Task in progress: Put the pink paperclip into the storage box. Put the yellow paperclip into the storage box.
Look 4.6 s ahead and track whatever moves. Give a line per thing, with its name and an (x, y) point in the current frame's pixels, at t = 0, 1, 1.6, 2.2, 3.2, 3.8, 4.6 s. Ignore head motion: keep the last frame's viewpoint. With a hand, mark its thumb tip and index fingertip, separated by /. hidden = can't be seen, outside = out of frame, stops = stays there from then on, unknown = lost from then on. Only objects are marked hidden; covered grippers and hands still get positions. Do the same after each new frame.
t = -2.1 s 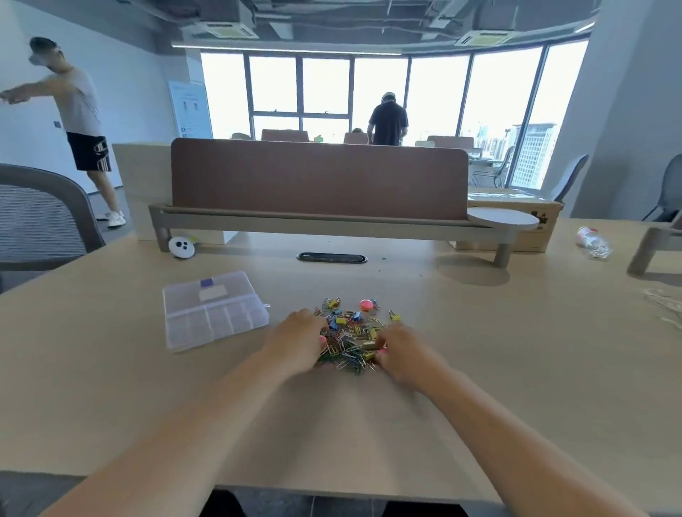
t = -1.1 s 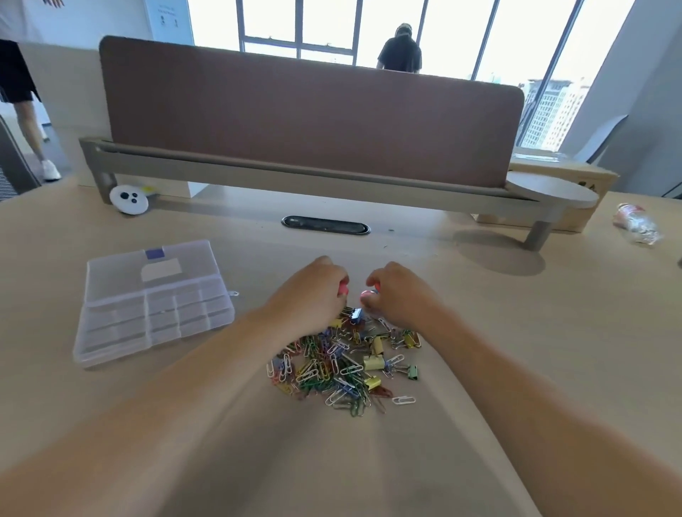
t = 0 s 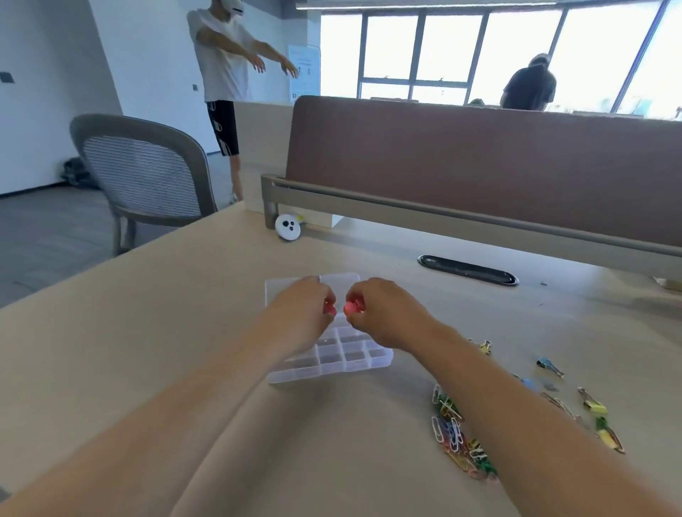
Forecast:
round pink clip: (329, 309) (325, 328) hidden hidden (326, 328) stops
round pink clip: (351, 308) (345, 323) stops
round pink clip: (359, 305) hidden (363, 312) (363, 320) stops
large yellow binder clip: (561, 458) (561, 458) (561, 458) (561, 458) (561, 458) (574, 454) (515, 378)
left hand: (329, 307)/(325, 317) (326, 313)/(330, 302) (330, 328)/(351, 314) (354, 313)/(361, 312) (564, 406)/(564, 403) (604, 471)/(562, 443) (534, 395)/(511, 381)
right hand: (349, 304)/(347, 306) (352, 304)/(341, 302) (354, 313)/(357, 300) (375, 307)/(375, 309) (617, 432)/(603, 438) (603, 418)/(588, 421) (569, 404)/(569, 417)

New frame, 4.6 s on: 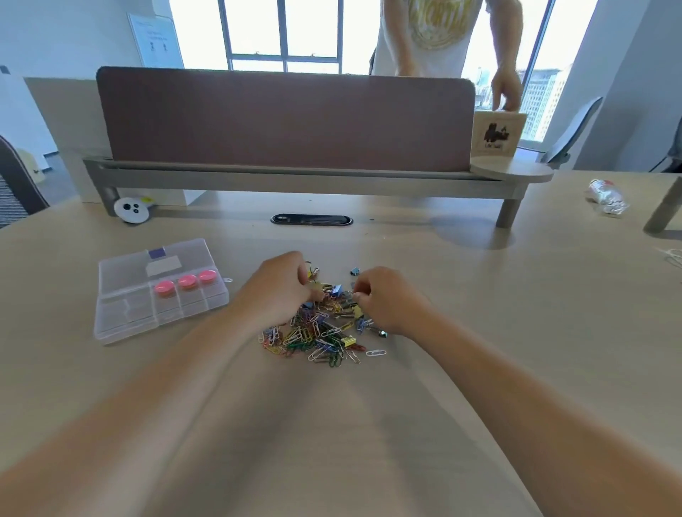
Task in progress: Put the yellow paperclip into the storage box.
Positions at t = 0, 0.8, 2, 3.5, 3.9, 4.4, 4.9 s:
large yellow binder clip: (311, 281) (272, 283) (290, 277) (282, 264) (304, 278) (350, 299) hidden
large yellow binder clip: (357, 311) (357, 311) (357, 311) (357, 311) (360, 308) (364, 305) (368, 301)
large blue binder clip: (336, 289) (336, 289) (336, 289) (332, 282) (352, 285) (396, 301) (397, 294)
large blue binder clip: (357, 290) (308, 294) (343, 271) hidden hidden hidden hidden
left hand: (323, 288)/(305, 283) (282, 290)/(282, 261) (295, 286)/(302, 266) (283, 269)/(291, 260) (296, 287)/(306, 274) (360, 310)/(354, 293) (368, 307)/(360, 290)
right hand: (354, 291)/(355, 300) (294, 303)/(301, 294) (340, 261)/(337, 268) (330, 284)/(343, 283) (352, 291)/(363, 307) (388, 308)/(386, 307) (389, 294)/(383, 291)

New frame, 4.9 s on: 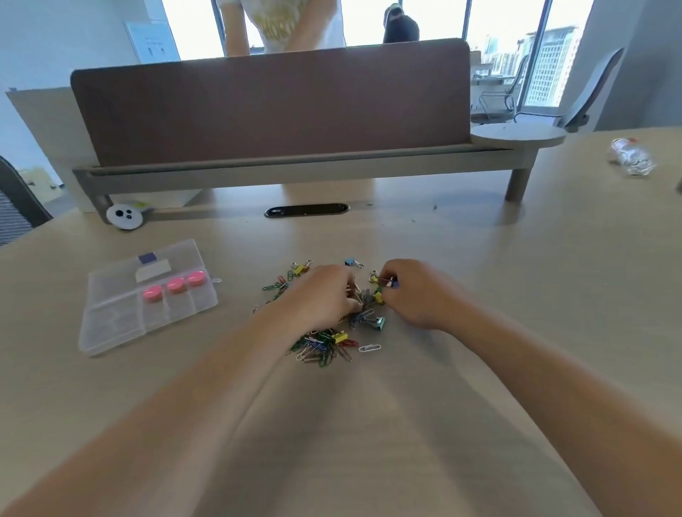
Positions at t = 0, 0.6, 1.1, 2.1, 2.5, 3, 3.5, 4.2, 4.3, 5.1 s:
large yellow binder clip: hidden hidden hidden (251, 260) (160, 269) (135, 285) (138, 284) (173, 283) (175, 283) (169, 301)
large yellow binder clip: (355, 294) (354, 289) (356, 296) (175, 298) (79, 298) (47, 306) (46, 315) (105, 303) (112, 302) (93, 313)
large blue binder clip: (392, 282) (396, 279) (394, 280) (308, 274) (214, 285) (185, 304) (194, 286) (204, 278) (202, 278) (193, 297)
left hand: (362, 299)/(354, 281) (361, 285)/(360, 285) (369, 303)/(370, 286) (267, 263)/(258, 273) (174, 270)/(178, 273) (136, 291)/(145, 293) (149, 298)/(139, 305) (186, 289)/(167, 294) (181, 291)/(165, 297) (164, 300)/(164, 315)
right hand: (384, 284)/(378, 281) (389, 284)/(383, 281) (390, 285)/(384, 285) (299, 282)/(295, 281) (211, 292)/(211, 290) (195, 310)/(201, 319) (188, 297)/(192, 289) (196, 286)/(204, 278) (194, 284)/(202, 278) (192, 293)/(200, 293)

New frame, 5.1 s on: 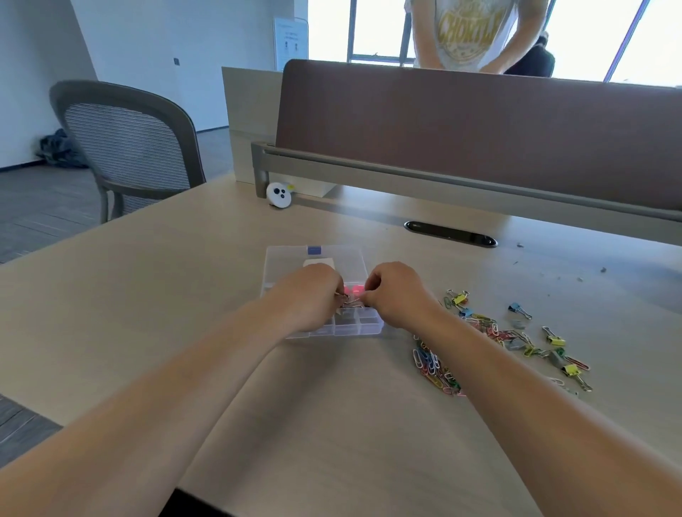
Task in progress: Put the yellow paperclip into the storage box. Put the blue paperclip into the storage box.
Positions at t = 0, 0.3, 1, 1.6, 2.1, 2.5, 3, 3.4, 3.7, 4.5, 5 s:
large blue binder clip: hidden hidden (383, 273) (377, 286) (369, 297) (367, 301) stops
left hand: (338, 293)/(333, 307) (342, 293)/(340, 306) (349, 300)/(346, 291) (347, 291)/(346, 289) (349, 299)/(344, 291) (338, 294)/(340, 296) (343, 292)/(343, 295) (351, 287)/(352, 295) (422, 299)/(419, 302) (489, 335)/(496, 327) (510, 340)/(502, 326)
right hand: (361, 294)/(366, 295) (369, 287)/(372, 285) (387, 274)/(374, 261) (379, 282)/(372, 281) (376, 288)/(366, 292) (369, 295)/(366, 288) (370, 295)/(365, 293) (377, 287)/(373, 290) (441, 300)/(440, 311) (534, 337)/(511, 333) (524, 350)/(534, 358)

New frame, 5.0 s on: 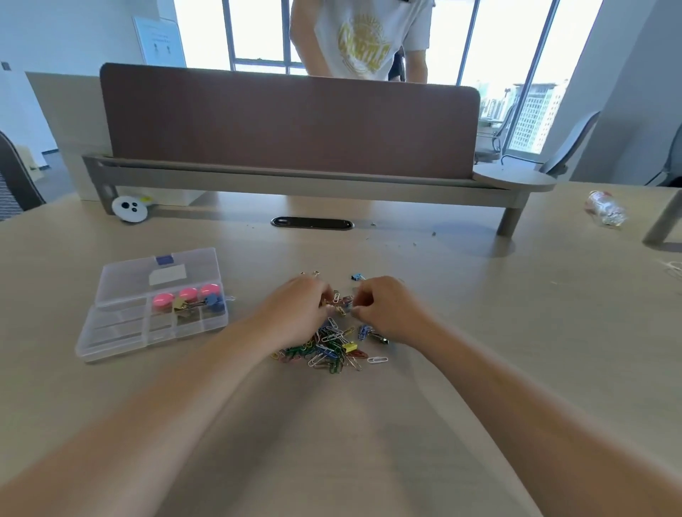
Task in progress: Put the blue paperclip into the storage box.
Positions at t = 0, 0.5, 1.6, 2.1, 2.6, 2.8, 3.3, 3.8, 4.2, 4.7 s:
small green binder clip: (383, 340) hidden hidden (300, 285) (230, 290) (229, 285) (230, 292) (225, 293) (221, 298) (221, 302)
small yellow binder clip: (350, 346) hidden hidden (303, 281) hidden hidden hidden hidden hidden hidden
left hand: (336, 303)/(333, 293) (334, 313)/(333, 308) (350, 320)/(350, 318) (261, 299)/(257, 294) (200, 306)/(197, 308) (209, 305)/(198, 310) (211, 308)/(198, 315) (209, 309)/(208, 314) (206, 311)/(204, 321) (210, 311)/(206, 319)
right hand: (351, 309)/(357, 313) (352, 339)/(358, 339) (383, 340)/(400, 343) (291, 290)/(281, 281) (224, 274)/(227, 290) (222, 270)/(226, 284) (221, 277)/(231, 290) (221, 282)/(227, 289) (225, 286)/(226, 295) (225, 292)/(227, 300)

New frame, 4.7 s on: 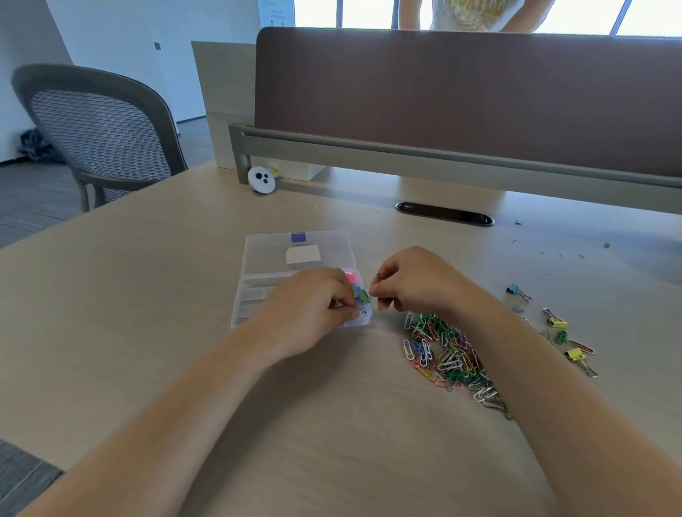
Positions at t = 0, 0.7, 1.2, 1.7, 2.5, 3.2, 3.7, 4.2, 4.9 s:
small green binder clip: (363, 296) (356, 291) (344, 302) (347, 304) (349, 305) (350, 306) (350, 306) hidden hidden
small yellow binder clip: hidden hidden hidden hidden hidden (374, 283) (361, 301) (357, 304) (358, 308)
left hand: (357, 307)/(350, 314) (357, 294)/(355, 288) (350, 302)/(353, 304) (350, 303)/(354, 308) (353, 304)/(345, 312) (343, 284)/(346, 287) (342, 286)/(346, 294) (356, 297)/(347, 304) (357, 298)/(349, 300)
right hand: (372, 287)/(372, 297) (364, 282)/(369, 299) (364, 275)/(369, 282) (367, 275)/(369, 282) (370, 273)/(358, 277) (354, 295)/(351, 293) (356, 296)/(358, 293) (358, 297)/(359, 296) (356, 301)/(359, 299)

